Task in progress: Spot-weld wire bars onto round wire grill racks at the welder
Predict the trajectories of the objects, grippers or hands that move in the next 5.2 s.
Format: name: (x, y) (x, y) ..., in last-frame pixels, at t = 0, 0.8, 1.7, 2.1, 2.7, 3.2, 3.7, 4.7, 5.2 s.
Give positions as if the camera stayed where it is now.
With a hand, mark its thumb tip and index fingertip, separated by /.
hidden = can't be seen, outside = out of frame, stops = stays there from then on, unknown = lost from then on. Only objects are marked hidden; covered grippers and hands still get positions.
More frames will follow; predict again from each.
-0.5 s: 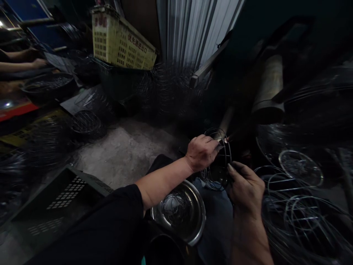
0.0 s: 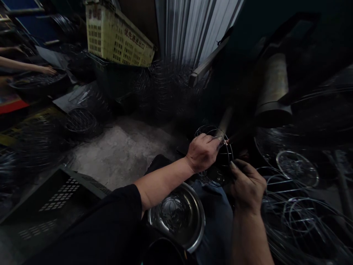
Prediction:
left hand: (221, 145)/(220, 145) (207, 165)/(207, 144) (211, 163)/(208, 152) (213, 165)/(208, 156) (211, 163)/(207, 158) (209, 157)/(205, 154) (211, 170)/(212, 159) (212, 164)/(211, 158) (213, 164)/(210, 160)
right hand: (230, 163)/(230, 162) (231, 186)/(234, 183) (242, 162)/(245, 159) (241, 159)/(241, 156) (244, 169)/(245, 164) (231, 148)/(233, 148) (238, 176)/(239, 169) (235, 159)/(238, 157) (238, 169)/(241, 163)

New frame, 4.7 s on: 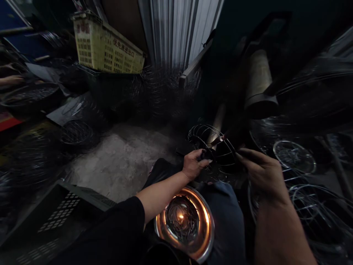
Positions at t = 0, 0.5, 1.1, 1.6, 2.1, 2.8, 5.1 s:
left hand: (211, 161)/(209, 155) (212, 161)/(209, 157) (210, 157)/(209, 155) (211, 155)/(208, 154) (208, 154)/(206, 153) (204, 151)/(203, 153) (89, 183)/(88, 181)
right hand: (233, 154)/(236, 151) (236, 163)/(238, 157) (238, 166)/(239, 160) (236, 156)/(237, 152) (241, 158)/(242, 153) (239, 155)/(240, 150) (268, 250)/(292, 243)

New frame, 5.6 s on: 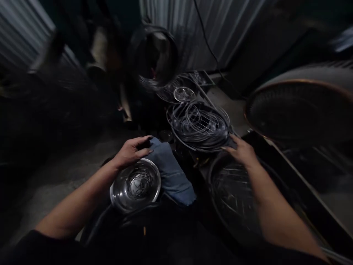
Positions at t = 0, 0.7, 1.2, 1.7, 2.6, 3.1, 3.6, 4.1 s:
round wire grill rack: hidden (268, 167) (175, 147) (140, 141) (109, 144) (107, 144) (112, 146) (143, 176)
left hand: (154, 151)/(154, 138) (179, 161)/(177, 146) (168, 153)/(169, 147) (140, 160)/(140, 150) (114, 175)/(114, 164) (112, 175)/(111, 165) (116, 179)/(115, 168) (133, 202)/(141, 184)
right hand: (225, 148)/(230, 137) (282, 189)/(285, 187) (246, 189)/(254, 179) unknown

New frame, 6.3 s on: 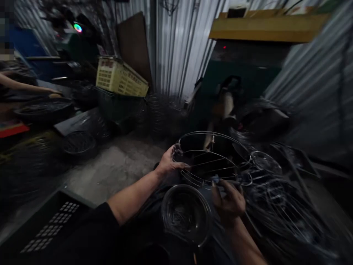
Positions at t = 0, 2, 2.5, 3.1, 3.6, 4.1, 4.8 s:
round wire grill rack: (212, 158) hidden hidden (210, 151) (210, 148) (210, 149) (209, 151)

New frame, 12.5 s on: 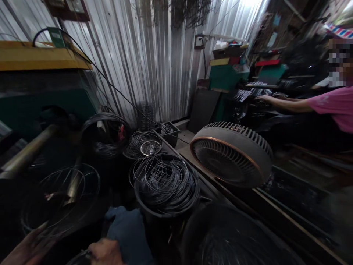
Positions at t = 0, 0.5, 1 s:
steel bowl of short wire pieces: (80, 260) outside outside
right hand: (80, 261)/(93, 261) (83, 261)/(87, 264) (77, 246)/(73, 245)

